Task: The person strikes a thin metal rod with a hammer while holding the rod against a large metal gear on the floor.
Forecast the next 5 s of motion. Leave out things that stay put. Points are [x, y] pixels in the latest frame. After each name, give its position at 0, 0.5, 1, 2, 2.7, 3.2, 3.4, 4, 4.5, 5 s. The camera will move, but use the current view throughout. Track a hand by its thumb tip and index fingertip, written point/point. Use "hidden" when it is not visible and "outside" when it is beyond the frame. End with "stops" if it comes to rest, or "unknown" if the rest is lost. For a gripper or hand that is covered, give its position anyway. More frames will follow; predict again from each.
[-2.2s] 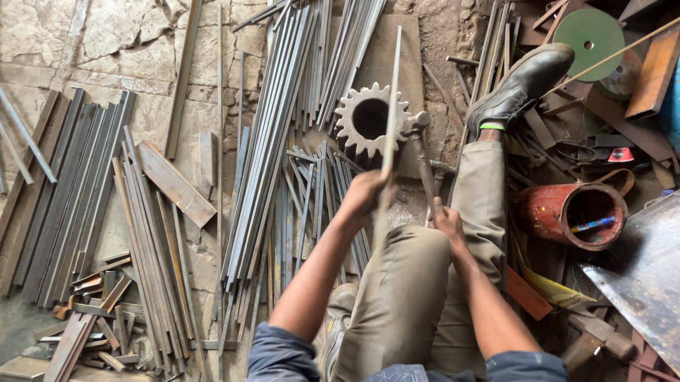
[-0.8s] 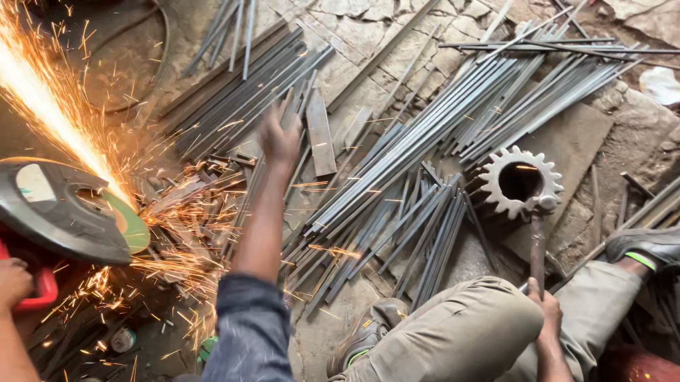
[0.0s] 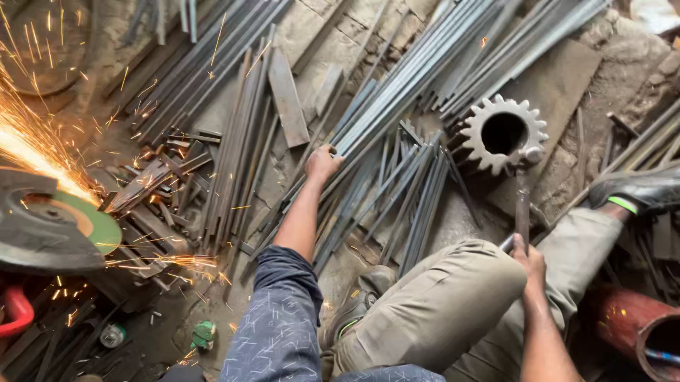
hammer with wooden handle: [523, 199] [524, 202] [523, 210] [525, 198] [525, 199] [514, 203] [524, 194] outside [617, 177] [546, 195]
thin square metal rod: [388, 95] [385, 103] [426, 131] [587, 203] [660, 172] outside [656, 178] [558, 137] [545, 142] [527, 149]
left hand: [341, 158]/[335, 153] [339, 173]/[327, 165] [362, 206]/[358, 217] [581, 295]/[587, 282] [641, 238]/[675, 265] outside [615, 231]/[638, 261] [461, 195]/[453, 204] [433, 211]/[428, 217] [412, 230]/[406, 240]
right hand: [516, 236]/[512, 256] [518, 240]/[510, 259] [517, 243]/[508, 261] [520, 236]/[511, 256] [518, 251]/[524, 257] [520, 253]/[512, 263] [519, 252]/[507, 267] [620, 268]/[586, 259] [585, 234]/[559, 242] [537, 232]/[520, 244]

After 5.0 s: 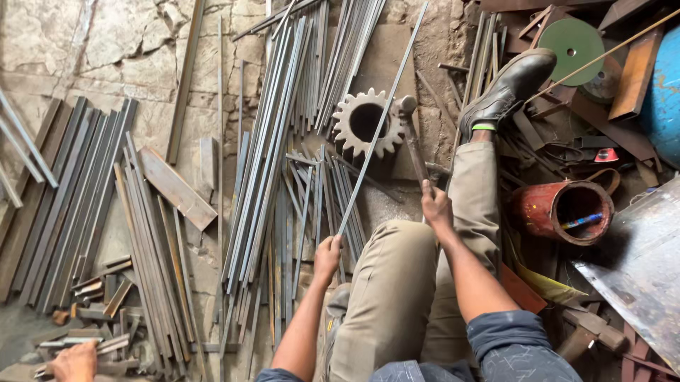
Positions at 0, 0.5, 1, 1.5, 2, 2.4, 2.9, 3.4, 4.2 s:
hammer with wooden handle: [415, 149] [413, 175] [406, 158] [428, 156] [421, 125] [413, 170] [404, 168] [406, 168] [417, 165]
thin square metal rod: [382, 122] [408, 140] [448, 103] [386, 118] [374, 138] [380, 141] [436, 126] [452, 118] [377, 161]
left hand: [338, 235]/[339, 246] [405, 197]/[421, 206] [452, 139]/[476, 154] [366, 214]/[367, 224] [339, 245]/[333, 249] [344, 236]/[346, 245] [444, 162]/[469, 173] [464, 161]/[485, 165] [363, 241]/[368, 256]
right hand: [425, 180]/[423, 196] [425, 199]/[428, 214] [426, 201]/[431, 186] [443, 201]/[435, 220] [427, 167]/[422, 173] [420, 201]/[422, 213] [433, 196]/[429, 205] [427, 201]/[423, 212] [429, 206]/[427, 224]

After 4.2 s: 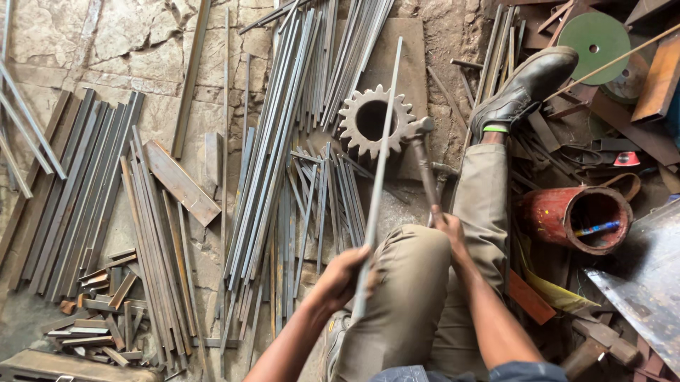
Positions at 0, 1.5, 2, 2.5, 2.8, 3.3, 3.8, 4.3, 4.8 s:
hammer with wooden handle: [424, 168] [417, 166] [418, 165] [422, 166] [441, 176] [489, 113] [419, 158] [415, 182] [410, 178]
thin square metal rod: [381, 164] [450, 121] [463, 109] [456, 116] [380, 148] [400, 72] [393, 78] [321, 166] [95, 186]
left hand: [365, 247]/[370, 262] [469, 199]/[487, 158] [483, 174]/[507, 200] [463, 187]/[493, 202] [352, 267]/[353, 277] [369, 162]/[371, 177] [374, 172]/[367, 187] [319, 283]/[312, 302] [150, 251]/[108, 270]
right hand: [435, 210]/[432, 228] [449, 210]/[448, 219] [453, 215]/[449, 226] [445, 208]/[444, 223] [455, 216]/[451, 236] [464, 184]/[452, 186] [427, 196]/[434, 199] [418, 206]/[424, 217] [414, 207]/[422, 217]

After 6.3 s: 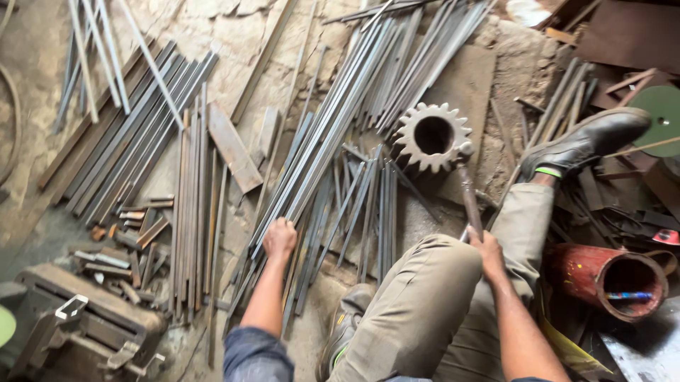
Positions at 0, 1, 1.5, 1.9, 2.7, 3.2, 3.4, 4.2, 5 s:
hammer with wooden handle: [469, 193] [466, 201] [460, 180] [459, 181] [479, 191] [666, 142] [526, 168] [464, 178] [450, 180]
thin square metal rod: [329, 143] [506, 129] [561, 94] [562, 93] [451, 126] [475, 79] [480, 78] [467, 86] [515, 104]
left hand: [291, 218]/[285, 220] [478, 190]/[497, 180] [557, 146]/[584, 161] [555, 135]/[585, 163] [379, 230]/[370, 245] [420, 153]/[407, 169] [424, 153]/[410, 170] [405, 179]/[398, 184] [504, 170]/[520, 189]
right hand: [470, 228]/[472, 240] [467, 234]/[471, 237] [458, 238]/[469, 222] [460, 238]/[469, 226] [480, 234]/[471, 249] [576, 212]/[549, 197] [502, 200]/[491, 198] [465, 211]/[471, 220] [466, 225]/[467, 230]

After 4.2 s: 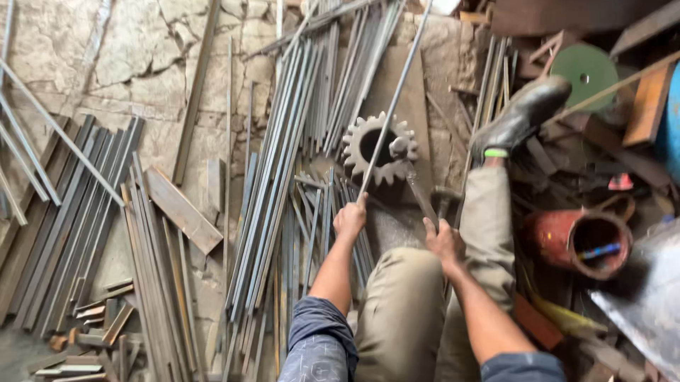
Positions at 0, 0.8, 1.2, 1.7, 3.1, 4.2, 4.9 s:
hammer with wooden handle: [416, 189] [405, 192] [409, 190] [413, 196] [458, 127] [412, 184] [415, 193]
thin square metal rod: [395, 101] [425, 136] [454, 112] [429, 139] [348, 213] [438, 187] [457, 174]
left hand: [363, 202]/[358, 207] [434, 199]/[454, 214] [470, 165]/[487, 192] [430, 150]/[466, 151] [319, 327]/[314, 324] [436, 224]/[462, 205] [464, 209]/[496, 232]
right hand: [425, 221]/[434, 227] [431, 232]/[434, 235] [431, 235]/[435, 230] [429, 240]/[434, 248] [449, 188]/[441, 203] [434, 237]/[438, 243] [445, 235]/[445, 247]

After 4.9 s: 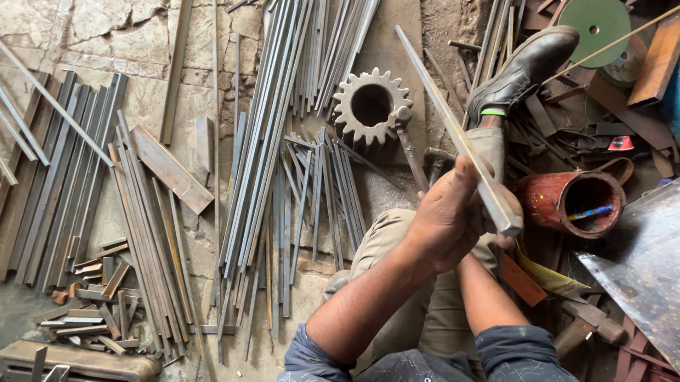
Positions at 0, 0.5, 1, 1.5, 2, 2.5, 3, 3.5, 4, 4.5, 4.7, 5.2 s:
hammer with wooden handle: [411, 157] [422, 160] [566, 78] [410, 143] [413, 170] [407, 154] [403, 143] [464, 100] [424, 137] [412, 150] stops
thin square metal rod: [452, 125] [372, 158] [396, 84] [383, 92] [401, 125] [450, 92] [422, 99] [372, 127] [369, 144] [433, 137] [444, 128] [458, 117]
left hand: [457, 162]/[489, 187] [344, 259]/[349, 280] [353, 181]/[350, 187] [340, 204]/[338, 211] [394, 190]/[416, 201] [458, 130]/[480, 158] [424, 135]/[462, 149] [354, 225]/[344, 221] [346, 234]/[338, 229] [434, 181]/[451, 151] [450, 163]/[479, 158] [453, 134]/[483, 154]
right hand: [439, 200]/[439, 213] [437, 199]/[433, 219] [502, 157]/[478, 146] [421, 176]/[423, 187] [420, 194]/[424, 206] [423, 192]/[425, 205] [425, 194]/[427, 212] [462, 170]/[448, 176] [428, 175]/[431, 178] [428, 197]/[436, 208] [433, 194]/[437, 205] [431, 190]/[433, 203]

